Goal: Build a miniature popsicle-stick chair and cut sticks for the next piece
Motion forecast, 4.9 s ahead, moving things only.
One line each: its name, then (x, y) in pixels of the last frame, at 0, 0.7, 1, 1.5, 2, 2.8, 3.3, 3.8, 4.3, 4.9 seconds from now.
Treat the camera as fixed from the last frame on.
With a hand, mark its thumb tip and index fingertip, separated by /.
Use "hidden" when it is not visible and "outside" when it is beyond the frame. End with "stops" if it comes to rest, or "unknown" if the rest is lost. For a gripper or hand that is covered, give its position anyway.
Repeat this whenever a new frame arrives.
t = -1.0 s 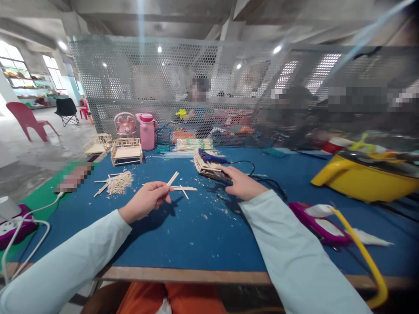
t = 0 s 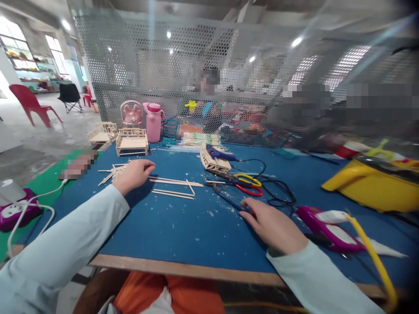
medium wooden stick: (174, 192) (181, 197) (181, 197) (174, 196) (174, 196) (176, 196) (178, 196) (179, 196) (179, 196) (187, 190)
medium wooden stick: (173, 195) (180, 199) (181, 199) (174, 198) (174, 198) (176, 198) (178, 198) (178, 198) (178, 198) (186, 191)
long wooden stick: (175, 181) (175, 181) (175, 181) (175, 181) (175, 181) (175, 181) (175, 181) (175, 181) (184, 182) (183, 181)
short wooden stick offcut: (191, 187) (191, 187) (191, 187) (187, 184) (160, 165) hidden hidden hidden hidden hidden
short wooden stick offcut: (215, 182) (212, 179) (211, 172) hidden hidden hidden hidden hidden hidden hidden
left hand: (154, 166)/(155, 167) (172, 196)/(170, 194) (172, 196)/(171, 197) (175, 184)/(174, 187) (162, 166)/(164, 176) (152, 194)/(150, 192) (155, 194)/(152, 196) (141, 141)/(157, 146) (175, 188)/(172, 187) (177, 190)/(175, 191)
right hand: (243, 211)/(242, 211) (218, 181)/(217, 182) (213, 177)/(208, 173) (193, 189)/(187, 183) (176, 182)/(181, 179) (200, 207)/(201, 202) (199, 204)/(198, 201) (188, 185)/(191, 161) (201, 189)/(197, 188) (207, 183)/(200, 178)

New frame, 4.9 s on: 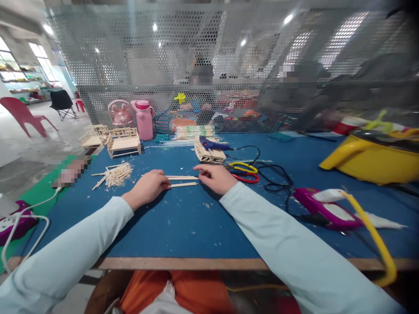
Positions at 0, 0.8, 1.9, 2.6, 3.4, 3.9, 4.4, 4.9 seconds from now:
left hand: (171, 186)/(170, 186) (154, 180)/(157, 182) (156, 190)/(154, 190) (155, 191)/(153, 192) (158, 186)/(157, 188) stops
right hand: (201, 175)/(194, 171) (211, 180)/(211, 181) (200, 187)/(199, 186) (195, 186)/(192, 188) (198, 186)/(195, 187) (199, 186)/(193, 183) (194, 186)/(195, 187) (194, 188)/(195, 191)

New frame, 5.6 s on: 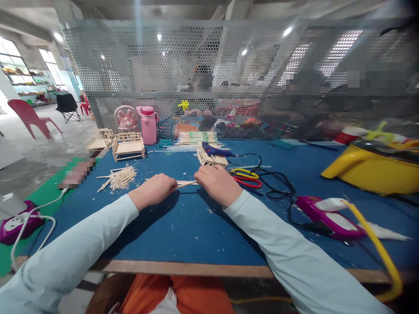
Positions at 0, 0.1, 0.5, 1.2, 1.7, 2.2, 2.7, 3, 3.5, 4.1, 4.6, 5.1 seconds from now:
red and yellow scissors: (244, 178) (244, 178) (244, 178) (244, 178) (244, 178) (244, 178) (244, 178) (244, 178) (237, 177) (235, 177) (207, 184) (203, 187)
medium wooden stick: (186, 182) (186, 172) (174, 174) (178, 173) (178, 172) (180, 174) (175, 179) (176, 180) (172, 179) (172, 180) (175, 186) (177, 190)
medium wooden stick: (186, 184) (187, 174) (173, 174) (176, 174) (176, 172) (178, 174) (173, 179) (174, 180) (171, 179) (170, 180) (176, 187) (178, 191)
left hand: (174, 188)/(173, 194) (178, 183)/(178, 189) (180, 177)/(176, 178) (185, 183)/(184, 181) (184, 183)/(183, 179) (184, 183)/(185, 179) (177, 175)/(178, 172) (178, 176)/(180, 175) (174, 173)/(177, 173) (175, 174)/(177, 174) (180, 184)/(184, 187) (180, 189)/(180, 198)
right hand: (198, 179)/(197, 180) (195, 176)/(193, 166) (180, 197)/(185, 198) (179, 194)/(181, 203) (178, 196)/(182, 205) (177, 198)/(182, 206) (175, 202)/(178, 211) (176, 201)/(179, 210) (246, 174)/(235, 171) (232, 183)/(231, 171) (196, 191)/(193, 178) (193, 209)/(192, 178)

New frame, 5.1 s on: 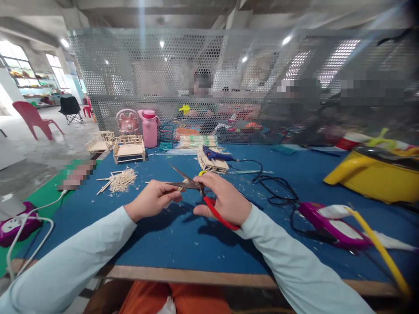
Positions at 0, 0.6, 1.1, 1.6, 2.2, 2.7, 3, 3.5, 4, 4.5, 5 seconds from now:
red and yellow scissors: (203, 191) (205, 194) (204, 195) (202, 193) (203, 193) (203, 195) (203, 194) (204, 197) (206, 196) (204, 196) (232, 186)
medium wooden stick: (177, 194) (177, 196) (176, 193) (173, 193) (173, 195) (173, 194) (173, 194) (178, 191) (175, 199) (176, 205) (181, 198)
medium wooden stick: (178, 194) (178, 197) (177, 194) (175, 194) (174, 195) (174, 195) (174, 195) (179, 192) (176, 200) (176, 207) (181, 200)
left hand: (179, 193)/(180, 202) (180, 195)/(180, 205) (180, 192)/(184, 198) (173, 194)/(186, 192) (168, 196)/(185, 191) (171, 195)/(184, 194) (171, 196)/(186, 191) (179, 194)/(182, 201) (185, 196)/(189, 197) (188, 200)/(188, 203) (178, 199)/(175, 204)
right hand: (193, 213)/(191, 182) (195, 205)/(196, 189) (197, 208)/(189, 186) (190, 219)/(191, 182) (191, 218)/(190, 182) (191, 209)/(191, 186) (190, 215)/(190, 183) (190, 199)/(192, 192) (203, 208)/(185, 191) (193, 201)/(191, 198) (235, 192)/(233, 186)

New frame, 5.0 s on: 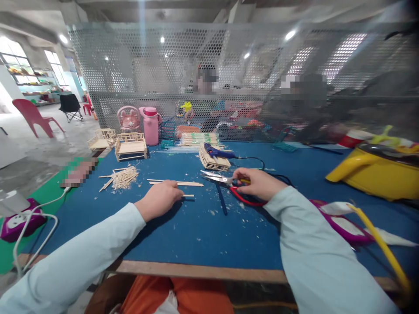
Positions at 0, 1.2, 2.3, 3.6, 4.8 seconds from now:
red and yellow scissors: (235, 184) (252, 188) stops
medium wooden stick: (183, 195) (176, 190) (176, 190) (176, 191) (173, 166)
long wooden stick: hidden hidden (194, 149) (226, 133) (185, 158)
left hand: (180, 196)/(177, 201) (160, 182)/(158, 183) (161, 201)/(158, 195) (157, 186)/(159, 188) (165, 177)/(169, 172)
right hand: (237, 189)/(235, 184) (192, 185)/(191, 187) (215, 162)/(215, 170) (231, 159)/(232, 171) (204, 169)/(203, 174)

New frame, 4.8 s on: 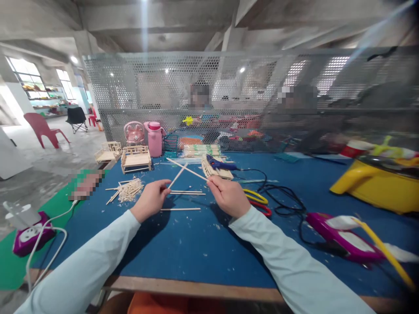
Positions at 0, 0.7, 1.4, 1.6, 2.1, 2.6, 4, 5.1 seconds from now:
red and yellow scissors: (255, 201) (255, 201) (255, 201) (255, 201) (255, 201) (255, 201) (255, 201) (242, 196)
medium wooden stick: (177, 177) (166, 173) (164, 172) (166, 173) (170, 173) (169, 176) (172, 188) (172, 188)
long wooden stick: (189, 170) (189, 190) (192, 190) (191, 191) (190, 196) (189, 196) (190, 197) (201, 195)
left hand: (169, 188)/(172, 184) (172, 186)/(173, 186) (175, 193)/(173, 187) (177, 194)/(174, 188) (181, 197)/(177, 190) (179, 198)/(176, 189) (189, 206)/(190, 210) (184, 201)/(182, 211)
right hand: (207, 181)/(206, 186) (207, 187)/(202, 188) (209, 187)/(206, 187) (208, 190)/(205, 191) (199, 194)/(198, 197) (200, 194)/(197, 197) (190, 203)/(187, 205) (250, 202)/(242, 195)

